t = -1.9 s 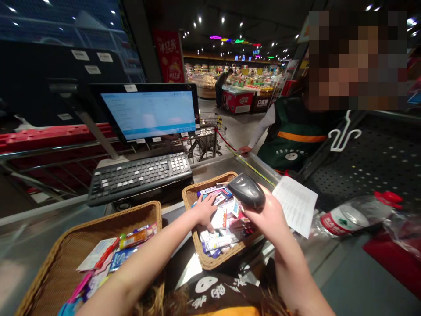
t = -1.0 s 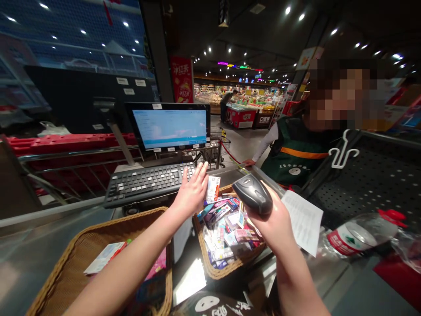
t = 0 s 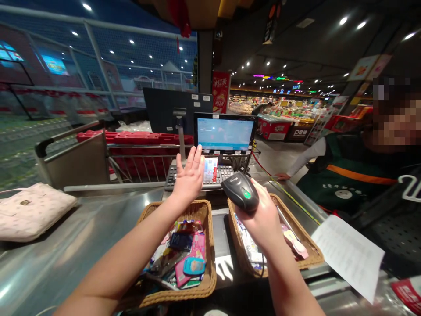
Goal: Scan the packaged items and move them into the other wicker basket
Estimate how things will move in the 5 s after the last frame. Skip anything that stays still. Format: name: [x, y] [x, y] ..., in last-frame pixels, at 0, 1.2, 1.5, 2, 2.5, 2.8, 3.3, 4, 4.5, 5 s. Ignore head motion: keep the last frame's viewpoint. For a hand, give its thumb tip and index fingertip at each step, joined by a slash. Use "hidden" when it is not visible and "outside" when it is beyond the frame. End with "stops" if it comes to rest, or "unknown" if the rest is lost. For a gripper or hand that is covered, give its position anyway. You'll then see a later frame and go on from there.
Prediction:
black handheld barcode scanner: [241, 192] [197, 219] [194, 220] [224, 217] [287, 216] [313, 215] [320, 211] [319, 211] [314, 208] [314, 208]
white and red card pack: [210, 170] [161, 238] [158, 262] [150, 275] stops
left hand: [201, 175]/[206, 156] [154, 259]/[160, 231] [151, 259]/[153, 251] [184, 230]/[188, 220] [227, 217]/[228, 208] [253, 222]/[251, 218] [254, 221]/[254, 221] [253, 220]/[254, 219] [269, 224]/[271, 228] [264, 207]/[269, 210]
right hand: [240, 206]/[239, 186] [201, 234]/[194, 218] [198, 234]/[192, 219] [226, 232]/[222, 213] [281, 226]/[286, 209] [305, 223]/[309, 209] [315, 219]/[320, 204] [313, 219]/[317, 205] [310, 219]/[312, 203] [310, 218]/[315, 201]

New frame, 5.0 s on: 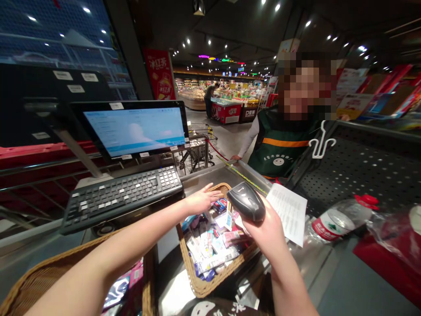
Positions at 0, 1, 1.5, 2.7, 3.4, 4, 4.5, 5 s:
black handheld barcode scanner: [247, 201] [164, 227] [108, 263] [116, 286] [203, 230] [250, 207] [255, 206] [236, 208]
slim white pack with blue end: [218, 207] [139, 203] [82, 225] outside outside outside stops
slim yellow and light blue pack: hidden hidden hidden hidden hidden hidden [221, 209] [197, 206]
left hand: [211, 206]/[217, 207] [118, 211]/[117, 219] [48, 239]/[52, 247] outside [166, 249]/[167, 238] [230, 220]/[227, 218] [218, 210]/[218, 212] [184, 208]/[183, 215]
right hand: [244, 214]/[246, 193] [168, 243]/[159, 220] [118, 283]/[100, 263] [122, 310]/[109, 293] [204, 249]/[203, 221] [247, 219]/[248, 203] [252, 216]/[252, 200] [233, 221]/[235, 200]

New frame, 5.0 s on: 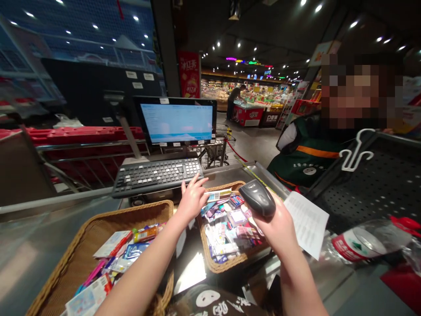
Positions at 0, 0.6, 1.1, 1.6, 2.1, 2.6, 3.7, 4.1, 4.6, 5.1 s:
black handheld barcode scanner: [258, 199] [193, 199] [159, 216] [147, 230] [147, 228] [146, 227] [211, 215] [272, 207] [298, 206] [300, 205]
slim yellow and light blue pack: [219, 194] [176, 186] [153, 192] [138, 195] [130, 205] [134, 220] [137, 227] stops
left hand: [208, 193]/[207, 199] [151, 189]/[151, 197] [118, 197]/[120, 204] [98, 202]/[101, 209] [91, 214]/[95, 221] [107, 226]/[109, 233] [146, 226]/[149, 221] [211, 216]/[215, 208] [251, 226]/[257, 215] [253, 226]/[256, 215]
right hand: [254, 210]/[258, 192] [196, 215]/[190, 195] [164, 232]/[155, 214] [152, 250]/[141, 232] [152, 247]/[142, 232] [150, 246]/[142, 231] [214, 231]/[210, 210] [266, 220]/[273, 200] [292, 214]/[295, 200] [294, 213]/[298, 198]

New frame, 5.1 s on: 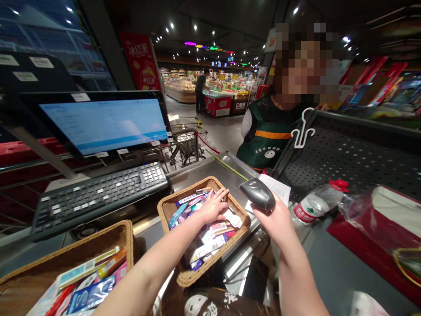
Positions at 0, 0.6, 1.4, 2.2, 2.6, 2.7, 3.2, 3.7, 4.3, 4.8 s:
black handheld barcode scanner: [258, 194] [255, 194] [222, 192] [68, 235] [32, 265] [28, 269] [46, 275] [83, 252] [75, 277] [168, 225]
pink and cream paddle-shaped item: [232, 219] [232, 218] [195, 201] [61, 224] [32, 237] [27, 239] [38, 243] [80, 282] [94, 311] hidden
left hand: [226, 221]/[227, 209] [224, 221]/[226, 211] [186, 208]/[184, 198] [51, 239]/[48, 226] [13, 254]/[5, 241] [8, 256]/outside [13, 266]/[5, 256] [63, 300]/[59, 292] outside/[81, 308] [153, 261]/[156, 236]
right hand: [254, 203]/[256, 187] [252, 204]/[253, 189] [218, 204]/[221, 184] [82, 255]/[62, 230] [50, 286]/[28, 260] [48, 289]/[24, 265] [62, 293]/[41, 268] [89, 273]/[81, 248] [89, 295]/[67, 273] [171, 244]/[164, 213]

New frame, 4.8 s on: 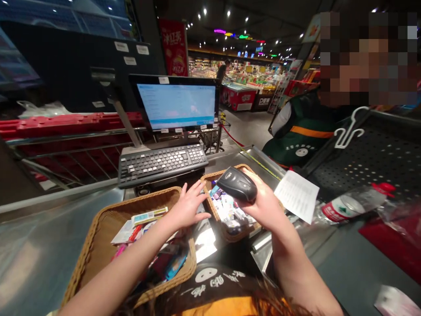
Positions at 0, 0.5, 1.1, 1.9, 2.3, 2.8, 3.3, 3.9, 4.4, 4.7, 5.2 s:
black handheld barcode scanner: [237, 185] [274, 172] [275, 171] [253, 162] [226, 165] [190, 185] [168, 201] [163, 207] [165, 207] [166, 208] [168, 221]
slim pink pack with dark red stripe: [253, 208] [253, 208] [254, 205] [221, 173] [195, 168] [170, 170] [150, 178] [142, 183] [147, 199] [149, 218] [154, 244]
right hand: [240, 199]/[235, 175] [272, 184]/[275, 162] [274, 182]/[276, 164] [251, 174]/[255, 154] [226, 178]/[226, 157] [197, 201]/[188, 184] [176, 216]/[166, 199] [173, 222]/[159, 203] [175, 221]/[162, 204] [177, 222]/[163, 204] [179, 234]/[165, 220]

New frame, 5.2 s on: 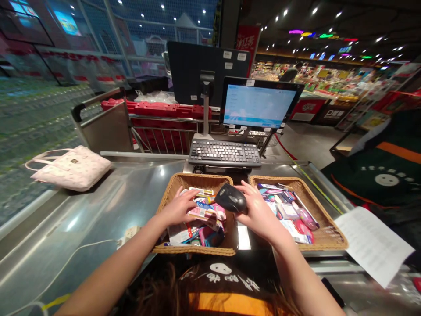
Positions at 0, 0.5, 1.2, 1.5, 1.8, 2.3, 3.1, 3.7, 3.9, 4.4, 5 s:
black handheld barcode scanner: [231, 198] [261, 197] [355, 196] [365, 199] [359, 195] [353, 191] [296, 179] [262, 186] [257, 189] [249, 196] [252, 200]
slim pink pack with dark red stripe: [203, 213] [203, 238] stops
small purple-edged clear box: hidden hidden hidden [293, 209] [292, 208] [298, 190] [262, 154] [234, 149] [227, 155] [213, 199] [209, 222]
left hand: [195, 218]/[196, 212] [219, 209]/[221, 197] [298, 220]/[289, 201] [292, 219]/[285, 203] [292, 218]/[284, 203] [289, 198]/[293, 184] [251, 162]/[256, 145] [224, 160]/[228, 141] [217, 166]/[221, 148] [207, 209]/[207, 196] [204, 228]/[204, 211]
right hand: [238, 212]/[229, 196] [269, 212]/[259, 192] [349, 209]/[359, 189] [361, 211]/[370, 192] [355, 207]/[364, 189] [347, 203]/[354, 185] [296, 193]/[296, 174] [265, 201]/[262, 182] [260, 203]/[256, 182] [254, 210]/[246, 194] [256, 214]/[248, 197]

